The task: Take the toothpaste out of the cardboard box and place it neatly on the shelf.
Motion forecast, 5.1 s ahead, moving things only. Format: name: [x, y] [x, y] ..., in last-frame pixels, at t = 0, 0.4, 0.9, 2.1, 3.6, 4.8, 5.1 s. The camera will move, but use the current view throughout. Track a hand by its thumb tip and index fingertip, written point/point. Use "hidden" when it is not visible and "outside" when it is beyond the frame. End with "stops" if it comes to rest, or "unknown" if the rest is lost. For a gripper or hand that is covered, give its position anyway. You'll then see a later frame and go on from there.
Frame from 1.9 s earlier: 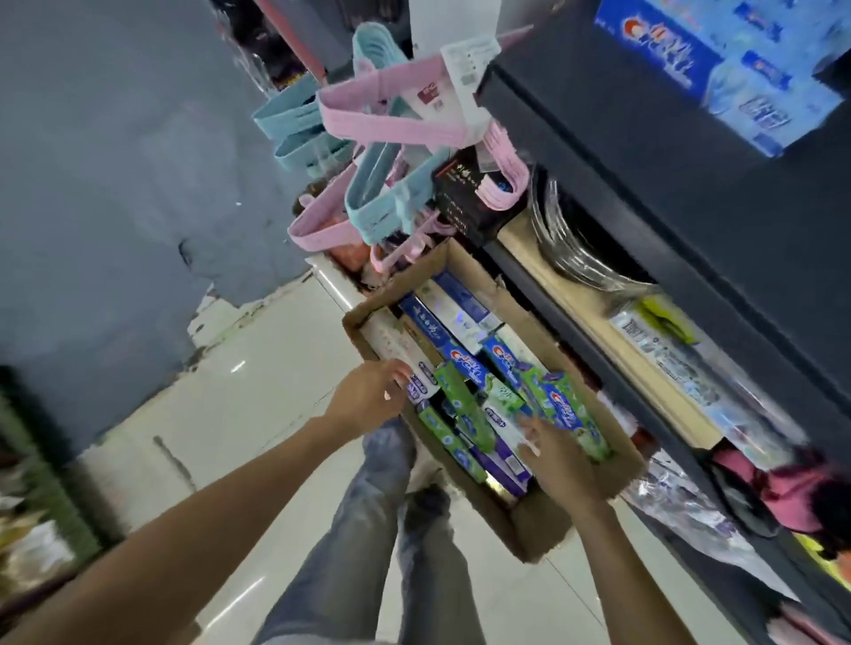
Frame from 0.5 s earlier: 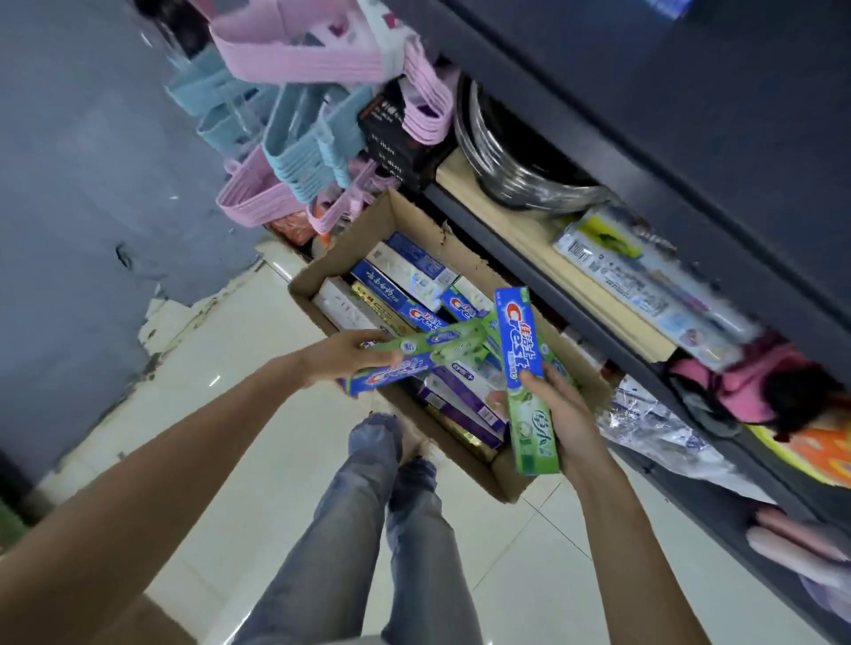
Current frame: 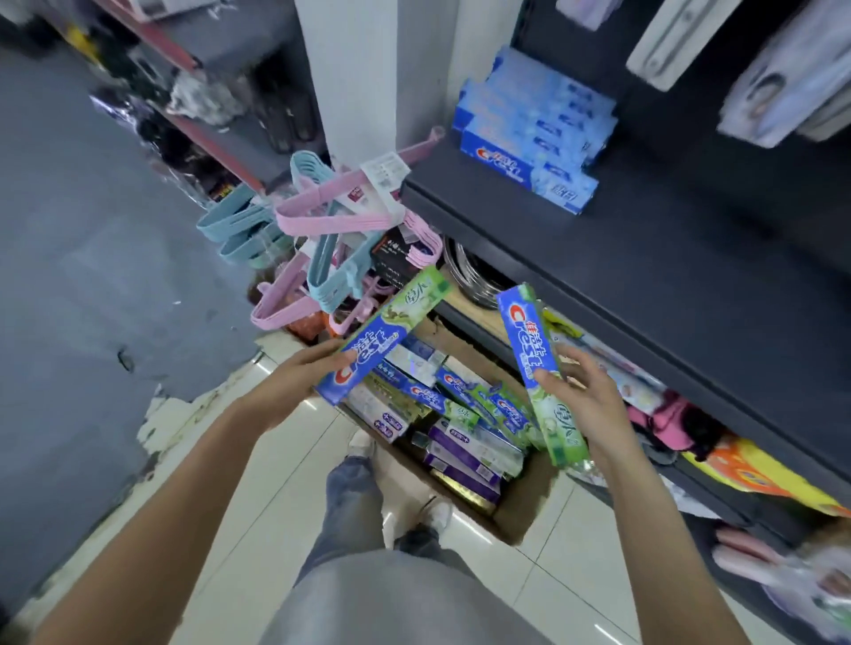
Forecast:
green and blue Crest toothpaste box: [543, 375] [486, 167] [518, 107] [568, 58] stops
green and blue Crest toothpaste box: [384, 335] [313, 226] [395, 141] [476, 128] hidden hidden [561, 80]
green and blue Crest toothpaste box: hidden [495, 405] [495, 405] [495, 405] [495, 405] [464, 415] [444, 387]
left hand: [366, 359]/[359, 345] [295, 272]/[308, 248] [374, 165]/[363, 155] [457, 119]/[465, 86] [431, 410]/[432, 386] [451, 416]/[439, 417] [449, 450]/[427, 392]
right hand: [536, 369]/[548, 347] [492, 202]/[507, 168] [521, 124]/[513, 101] [480, 141]/[478, 97] [510, 431]/[528, 405] [511, 405]/[516, 401] [510, 409]/[512, 389]

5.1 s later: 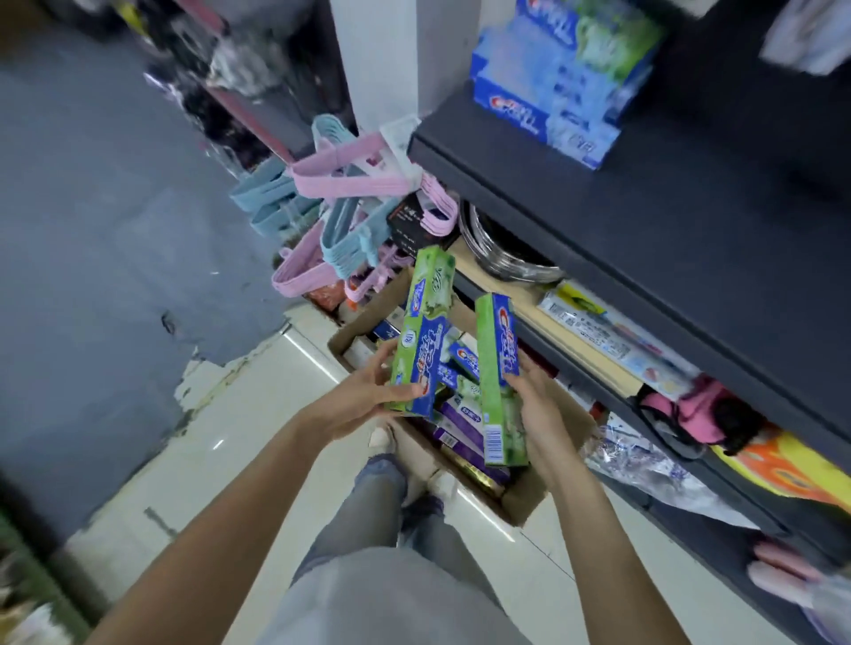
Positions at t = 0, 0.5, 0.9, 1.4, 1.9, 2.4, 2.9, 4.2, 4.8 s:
green and blue Crest toothpaste box: [500, 379] [512, 206] [548, 33] [572, 31] stops
green and blue Crest toothpaste box: [424, 331] [362, 178] [345, 109] [374, 109] [480, 113] [569, 56] [579, 55] stops
green and blue Crest toothpaste box: [465, 359] [465, 359] [465, 359] [465, 359] [465, 359] [465, 359] [465, 359] [483, 358] [511, 394]
green and blue Crest toothpaste box: [447, 370] [447, 370] [447, 370] [447, 370] [447, 370] [447, 370] [447, 370] [460, 388] [391, 335]
left hand: [428, 399]/[419, 348] [384, 195]/[382, 174] [357, 107]/[346, 91] [376, 77]/[374, 76] [446, 81]/[450, 50] [475, 125]/[505, 75] [422, 183]/[429, 174] [446, 379]/[455, 361] [397, 334]/[402, 343]
right hand: [504, 370]/[509, 351] [513, 225]/[527, 182] [556, 51]/[553, 15] [431, 41]/outside [472, 112]/[480, 80] [628, 83]/[617, 49] [529, 281]/[525, 278] [473, 368]/[491, 355] [497, 363]/[521, 337]

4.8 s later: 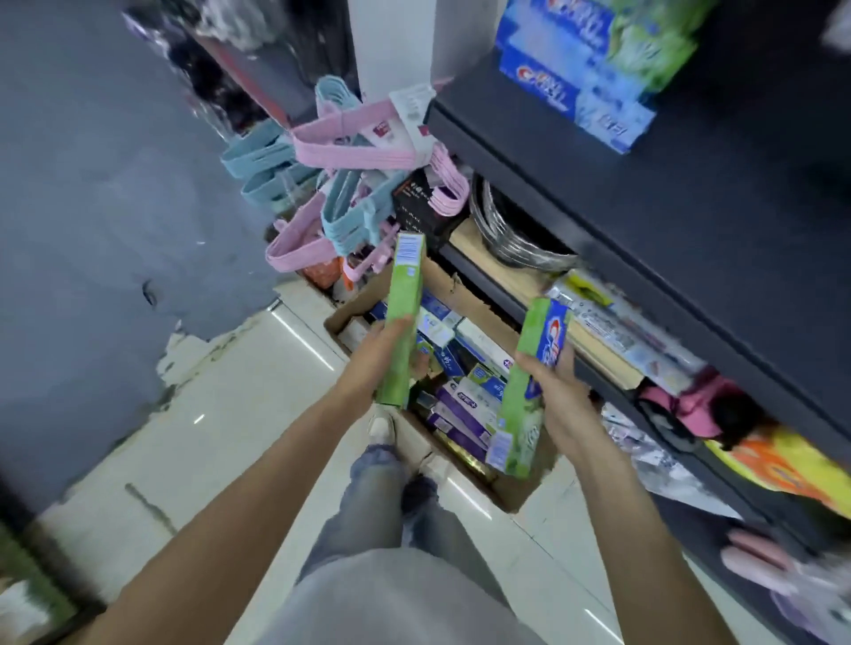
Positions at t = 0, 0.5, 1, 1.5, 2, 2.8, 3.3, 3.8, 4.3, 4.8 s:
green and blue Crest toothpaste box: [528, 387] [516, 277] [587, 26] stops
green and blue Crest toothpaste box: [400, 319] [357, 228] [306, 65] [434, 83] [465, 109] [576, 42] [591, 64] stops
white and purple toothpaste box: [379, 354] [379, 354] [379, 354] [379, 354] [379, 354] [379, 354] [379, 354] [379, 354] [376, 351] [438, 354]
left hand: [409, 319]/[411, 329] [371, 219]/[376, 227] [318, 52]/[330, 70] [405, 113]/[425, 61] [407, 117]/[428, 74] [520, 26]/outside [409, 158]/[416, 159] [351, 359]/[349, 341] [348, 349]/[325, 323] [371, 359]/[381, 334]
right hand: [513, 354]/[539, 328] [508, 226]/[532, 222] [590, 39]/outside [484, 34]/[509, 44] [512, 157]/[530, 124] [627, 104]/[654, 87] [529, 294]/[524, 288] [466, 396]/[465, 381] [384, 377]/[390, 343] [432, 368]/[446, 351]

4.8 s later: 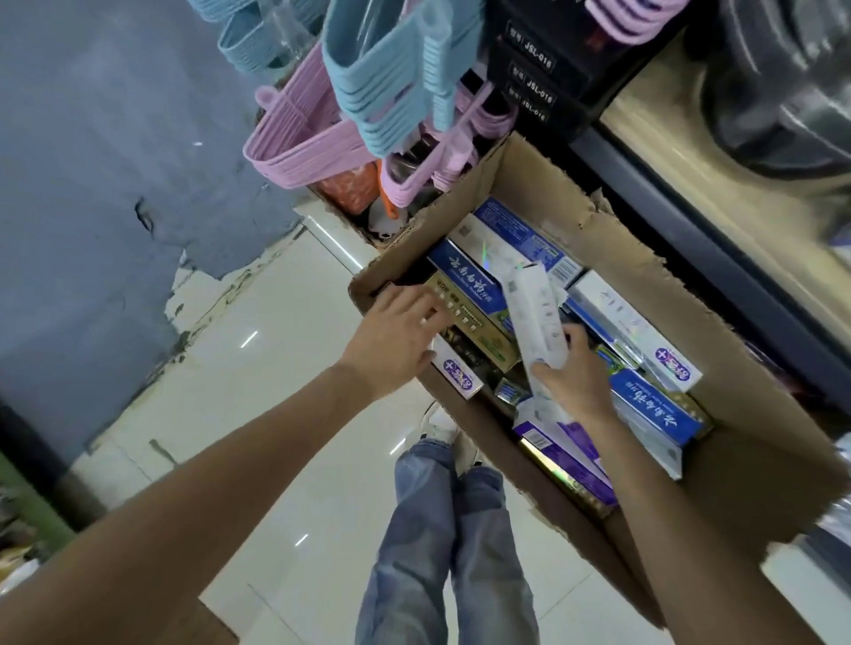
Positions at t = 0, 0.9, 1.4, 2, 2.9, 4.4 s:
white and purple toothpaste box: [540, 335] [616, 425] outside hidden hidden hidden
white and purple toothpaste box: [445, 359] [466, 339] [561, 462] hidden hidden hidden
left hand: [431, 351]/[449, 309] [476, 362]/[501, 321] [671, 506]/[655, 432] unknown
right hand: [532, 362]/[557, 332] [622, 433]/[641, 409] unknown

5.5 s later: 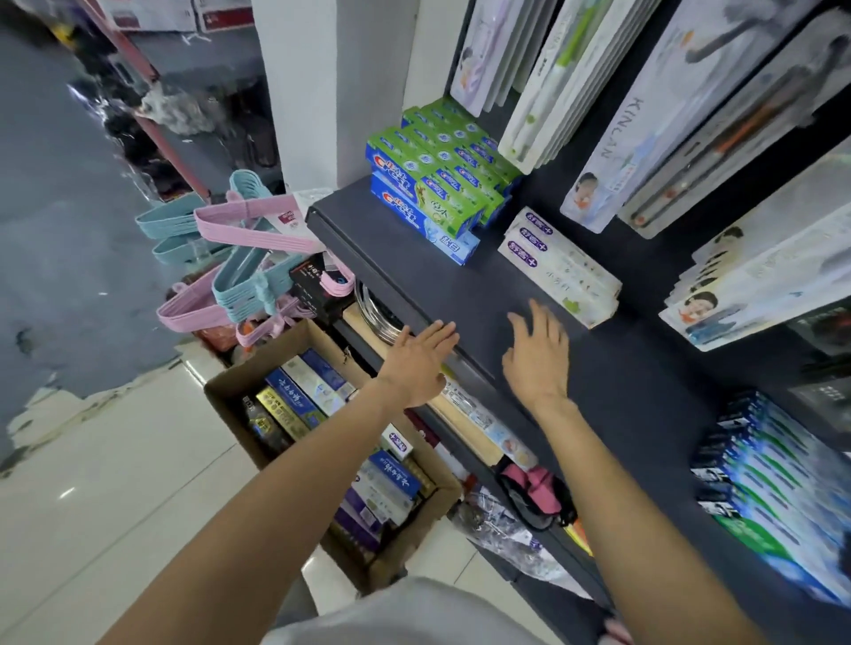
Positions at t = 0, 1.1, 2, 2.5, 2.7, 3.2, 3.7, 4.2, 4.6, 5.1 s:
white and purple toothpaste box: [382, 493] [369, 476] [372, 471] [381, 453] [406, 458] [532, 332] [559, 269] stops
white and purple toothpaste box: [362, 513] [345, 488] [332, 472] [294, 383] [279, 362] [355, 308] [409, 299] [530, 325] [542, 273] [536, 279]
left hand: [442, 368]/[458, 328] [333, 494]/[350, 462] [332, 473]/[331, 460] [277, 412]/[279, 407] [257, 401]/[269, 388] [340, 341]/[342, 328] [399, 340]/[394, 333] [442, 340]/[446, 308] [430, 345]/[444, 305] [305, 390]/[307, 381]
right hand: [515, 354]/[516, 317] [359, 514]/[381, 476] [372, 478]/[379, 468] [385, 459]/[390, 455] [409, 465]/[418, 459] [533, 340]/[553, 312] [491, 298]/[502, 270] [533, 335]/[542, 301] [545, 291]/[547, 263] [379, 403]/[372, 397]

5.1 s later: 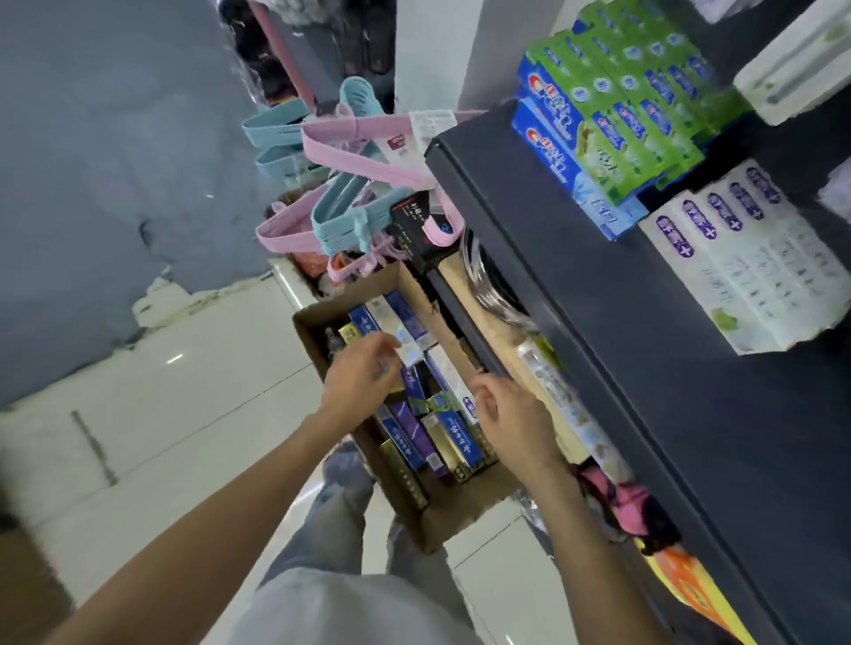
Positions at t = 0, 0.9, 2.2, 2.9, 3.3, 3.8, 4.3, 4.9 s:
white and purple toothpaste box: [452, 383] [442, 375] [460, 389] [606, 441] [723, 394] [833, 395] [759, 375] [761, 320]
white and purple toothpaste box: [394, 330] [391, 329] [399, 352] [462, 347] [467, 361] [473, 344] [488, 349] [569, 366]
left hand: [397, 358]/[400, 348] [394, 350]/[416, 327] [423, 311]/[429, 294] [479, 294]/[485, 284] [489, 311]/[484, 293] [489, 294]/[485, 282] [505, 302]/[497, 288] [562, 314]/[570, 303]
right hand: [477, 393]/[469, 382] [444, 395]/[453, 379] [406, 393]/[476, 350] [598, 413]/[573, 404] [684, 387]/[757, 381] [778, 410]/outside [766, 425]/[802, 440] [557, 380]/[589, 329]

